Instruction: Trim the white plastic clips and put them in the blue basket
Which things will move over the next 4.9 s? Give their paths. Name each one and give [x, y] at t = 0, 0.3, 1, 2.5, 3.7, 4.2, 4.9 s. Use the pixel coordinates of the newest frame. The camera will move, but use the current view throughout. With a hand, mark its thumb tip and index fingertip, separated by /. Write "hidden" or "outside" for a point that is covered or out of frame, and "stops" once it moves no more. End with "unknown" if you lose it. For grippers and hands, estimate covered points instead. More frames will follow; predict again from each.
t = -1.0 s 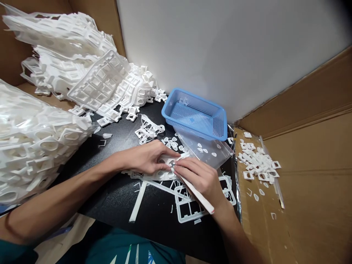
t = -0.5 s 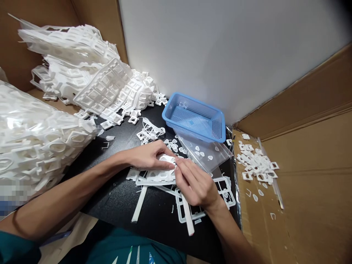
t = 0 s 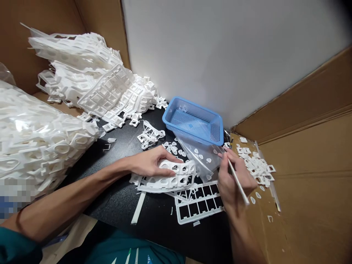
white-handled craft knife: [237, 178] [232, 176] [209, 190] [201, 179] [219, 182] [227, 181] [197, 173]
white plastic clip sheet: [169, 176] [168, 175] [171, 173] [171, 172] [173, 174] [174, 165] [165, 168]
left hand: [177, 177]/[186, 167] [175, 189]/[189, 162] [177, 178]/[183, 163] [177, 178]/[184, 165] [176, 181]/[185, 158] [175, 171]/[180, 148] [170, 173]/[181, 163]
right hand: [221, 159]/[220, 154] [218, 160]/[217, 157] [188, 185]/[185, 185] [183, 181]/[180, 183] [212, 160]/[209, 161] [209, 163]/[210, 163] [178, 169]/[176, 170]

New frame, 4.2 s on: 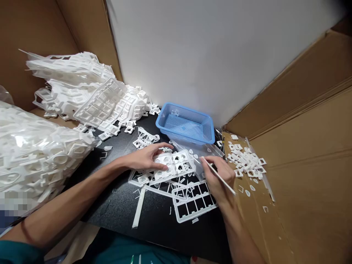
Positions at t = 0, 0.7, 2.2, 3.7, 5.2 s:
white-handled craft knife: [219, 176] [190, 171] hidden [189, 200] [194, 180]
white plastic clip sheet: [169, 166] [161, 170] [169, 171] [168, 169] [168, 168]
left hand: [170, 171]/[174, 150] [166, 174]/[176, 164] [168, 177]/[178, 158] stops
right hand: [202, 161]/[202, 161] [173, 170]/[171, 170] unknown

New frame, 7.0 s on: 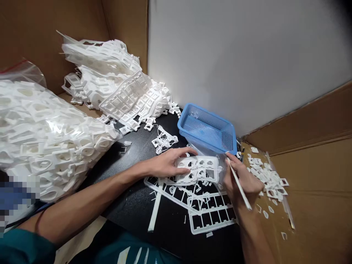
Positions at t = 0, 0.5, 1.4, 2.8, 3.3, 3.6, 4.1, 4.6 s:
white-handled craft knife: [238, 183] [236, 182] [232, 199] [232, 201] [222, 188] [243, 178] [248, 189] [233, 193]
white plastic clip sheet: [194, 169] [195, 166] [193, 167] [196, 166] [198, 168] [204, 174] [202, 172] [195, 173]
left hand: [191, 173]/[200, 156] [196, 174]/[200, 147] [194, 178]/[200, 160] [196, 177]/[195, 165] [188, 178]/[192, 169] [195, 178]/[197, 169] [197, 163]/[195, 154] [197, 173]/[197, 168]
right hand: [228, 164]/[227, 164] [231, 164]/[231, 165] [204, 189]/[204, 189] [213, 173]/[211, 173] [218, 167]/[212, 167] [236, 165]/[231, 167] [230, 166]/[230, 167] [206, 180]/[208, 179]

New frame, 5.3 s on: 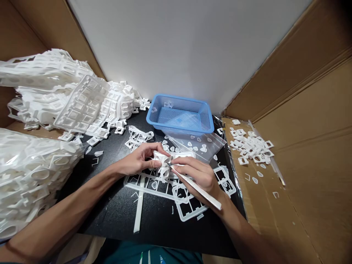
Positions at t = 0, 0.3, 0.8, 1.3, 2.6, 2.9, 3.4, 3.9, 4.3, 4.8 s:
white-handled craft knife: [195, 186] [193, 188] [203, 169] [202, 174] [229, 152] [226, 172] [207, 177] [202, 184] [191, 207] [227, 156]
white plastic clip sheet: [168, 164] [167, 164] [169, 168] [167, 167] [176, 166] [176, 169] [171, 170] [168, 172] [167, 171] [175, 169]
left hand: [165, 165]/[167, 158] [165, 165]/[166, 159] [166, 168]/[172, 160] [167, 168]/[172, 160] [168, 168]/[173, 153] [177, 176]/[180, 157] [178, 175]/[178, 162] [177, 175]/[177, 163] [175, 171]/[177, 161] [174, 165]/[174, 157]
right hand: [177, 173]/[172, 174] [176, 173]/[170, 175] [179, 169]/[178, 170] [177, 170]/[175, 171] [213, 145]/[212, 146] [192, 163]/[191, 162] [179, 173]/[176, 173] [177, 174]/[174, 174] [175, 176]/[171, 179] [216, 146]/[214, 144]

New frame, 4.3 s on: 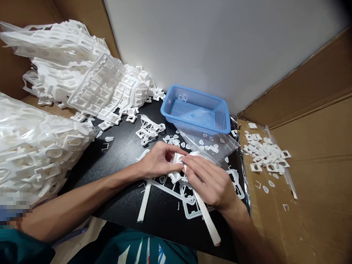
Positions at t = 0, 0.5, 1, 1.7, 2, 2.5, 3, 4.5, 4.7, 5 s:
white-handled craft knife: [202, 207] [245, 160] [245, 167] [235, 186] [235, 184] [224, 187] [208, 199] [249, 169] [246, 173] [229, 181]
white plastic clip sheet: [178, 166] [188, 165] [192, 166] [186, 166] [184, 163] [184, 160] [183, 159] [184, 160] [184, 160] [179, 159]
left hand: [187, 168]/[188, 158] [188, 162]/[188, 153] [175, 163]/[192, 134] [180, 174]/[194, 139] [181, 176]/[191, 140] [188, 169]/[188, 144] [188, 169]/[187, 147] [165, 138]/[170, 132] [162, 139]/[172, 135] [166, 141]/[172, 143]
right hand: [187, 173]/[183, 175] [233, 147]/[231, 146] [225, 147]/[225, 148] [201, 169]/[202, 167] [199, 172]/[201, 172] [193, 169]/[193, 170] [188, 172]/[186, 173] [232, 146]/[232, 150] [224, 150]/[225, 153] [211, 159]/[208, 163]

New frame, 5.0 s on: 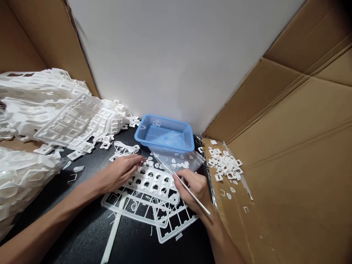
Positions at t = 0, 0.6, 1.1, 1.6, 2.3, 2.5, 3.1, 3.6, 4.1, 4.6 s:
white-handled craft knife: [192, 194] [196, 193] [195, 187] [196, 187] [209, 188] [206, 196] [196, 190] [201, 185] [206, 190] [152, 203]
white plastic clip sheet: [153, 181] [151, 181] [152, 179] [146, 202] [140, 213] [171, 173] [151, 177] [157, 201] [152, 205] [135, 207]
left hand: [139, 166]/[146, 166] [150, 177]/[147, 178] [139, 184]/[143, 186] [142, 202]/[142, 204] [171, 175]/[163, 181] [163, 141]/[153, 147] [145, 183]/[139, 169] [131, 204]/[129, 185] [128, 186]/[130, 179] [129, 199]/[131, 188]
right hand: [177, 176]/[176, 180] [177, 179]/[175, 180] [174, 183]/[175, 188] [176, 191]/[176, 194] [192, 203]/[192, 201] [193, 220]/[190, 213] [181, 207]/[179, 202] [186, 203]/[188, 205] [172, 189]/[178, 197] [136, 196]/[128, 195]

